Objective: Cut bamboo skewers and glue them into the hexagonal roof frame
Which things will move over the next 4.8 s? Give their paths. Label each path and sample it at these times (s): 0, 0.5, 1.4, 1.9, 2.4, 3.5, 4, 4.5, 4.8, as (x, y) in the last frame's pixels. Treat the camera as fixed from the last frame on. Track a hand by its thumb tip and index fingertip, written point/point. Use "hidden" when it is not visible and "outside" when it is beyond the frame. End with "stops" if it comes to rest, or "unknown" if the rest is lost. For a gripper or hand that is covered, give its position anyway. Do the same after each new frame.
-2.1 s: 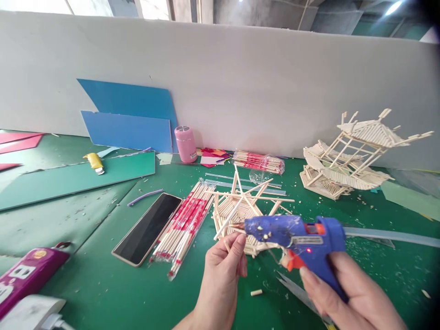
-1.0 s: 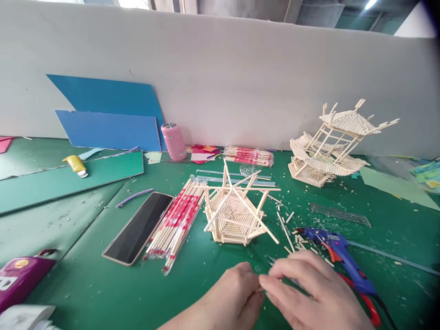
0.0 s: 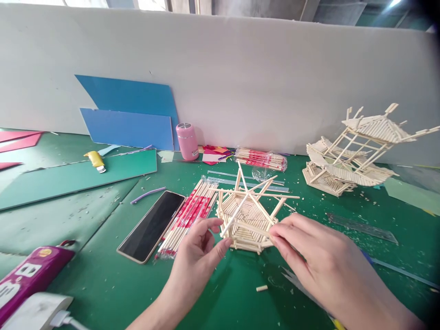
short cut bamboo stick: (252, 229) (249, 226) (248, 226) (260, 227) (274, 232) (274, 231) hidden hidden hidden
hexagonal bamboo frame with spokes: (247, 215) (247, 215) (247, 215) (247, 215) (252, 205) (254, 203) (257, 199) stops
left hand: (230, 240)/(226, 226) (240, 231)/(237, 218) (244, 229)/(243, 221) (235, 234)/(244, 217) (263, 233)/(267, 231) (263, 233)/(266, 231) (272, 237)/(282, 236) (271, 238)/(283, 237) (271, 239)/(281, 240)
right hand: (281, 236)/(271, 243) (271, 232)/(268, 245) (273, 229)/(266, 239) (308, 235)/(301, 221) (279, 245)/(277, 231) (280, 240)/(275, 240) (283, 239)/(273, 237) stops

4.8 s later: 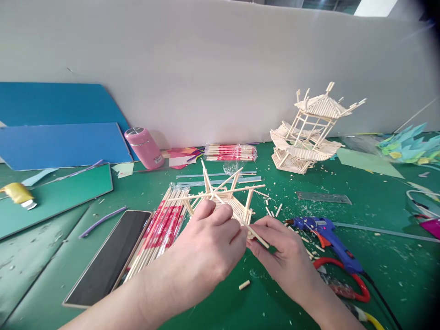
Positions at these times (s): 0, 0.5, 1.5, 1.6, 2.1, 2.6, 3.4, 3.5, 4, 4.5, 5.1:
short cut bamboo stick: hidden (238, 234) (213, 233) (212, 233) (211, 233) (211, 232) (239, 231) (239, 231) hidden hidden hidden
hexagonal bamboo frame with spokes: (224, 200) (224, 203) (214, 219) (213, 218) (211, 218) (210, 217) (224, 213) (224, 213) (231, 202) stops
left hand: (236, 243)/(248, 240) (227, 237)/(238, 223) (219, 237)/(222, 230) (218, 238)/(223, 232) (217, 236)/(224, 236) (216, 237)/(222, 239) (222, 252)/(233, 237) (241, 246)/(250, 238) (247, 233)/(251, 234) (251, 232)/(248, 242) (252, 232)/(248, 243)
right hand: (252, 239)/(239, 239) (249, 240)/(244, 245) (226, 231)/(218, 230) (222, 228)/(217, 234) (223, 227)/(222, 236) (224, 227)/(222, 237) (287, 220)/(281, 209) (279, 228)/(273, 213) (259, 232)/(251, 230) (259, 233)/(252, 234) (259, 234)/(249, 227)

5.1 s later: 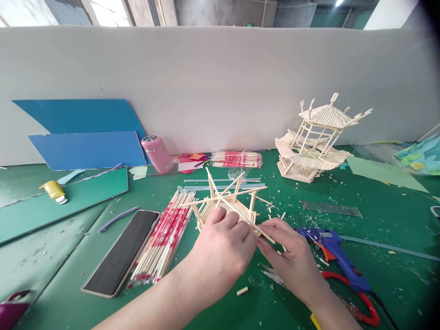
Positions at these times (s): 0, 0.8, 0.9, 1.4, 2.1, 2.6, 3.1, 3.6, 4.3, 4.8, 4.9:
left hand: (249, 236)/(246, 246) (249, 239)/(244, 249) (249, 238)/(244, 249) (247, 238)/(242, 247) (243, 234)/(240, 247) (246, 233)/(237, 247) (245, 233)/(237, 248) (245, 236)/(241, 244) (240, 232)/(233, 249) (242, 232)/(237, 248) (243, 233)/(239, 249)
right hand: (257, 239)/(247, 232) (256, 232)/(255, 239) (257, 233)/(255, 239) (258, 238)/(250, 234) stops

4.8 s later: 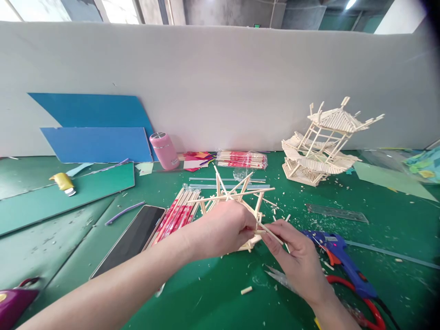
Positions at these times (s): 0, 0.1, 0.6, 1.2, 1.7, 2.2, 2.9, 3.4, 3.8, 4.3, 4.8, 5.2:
hexagonal bamboo frame with spokes: (232, 201) (232, 201) (233, 201) (232, 201) (232, 200) (231, 200) (232, 200) (232, 201) (232, 223) stops
left hand: (250, 231)/(245, 246) (251, 231)/(247, 247) (248, 232)/(246, 245) (247, 232)/(242, 248) (254, 234)/(251, 245) (256, 232)/(249, 246) (256, 234)/(250, 248) (255, 232)/(250, 246) (212, 210)/(217, 200) (214, 251)/(213, 230) (223, 237)/(227, 247) (226, 240)/(226, 254)
right hand: (264, 237)/(255, 231) (264, 238)/(255, 230) (269, 239)/(258, 228) (268, 240)/(259, 231) (267, 241)/(258, 230) (267, 239)/(257, 230) (266, 239)/(256, 231) (266, 238)/(256, 231) (301, 243)/(304, 225) (277, 225)/(261, 210) (275, 228)/(271, 249) (287, 207)/(296, 229)

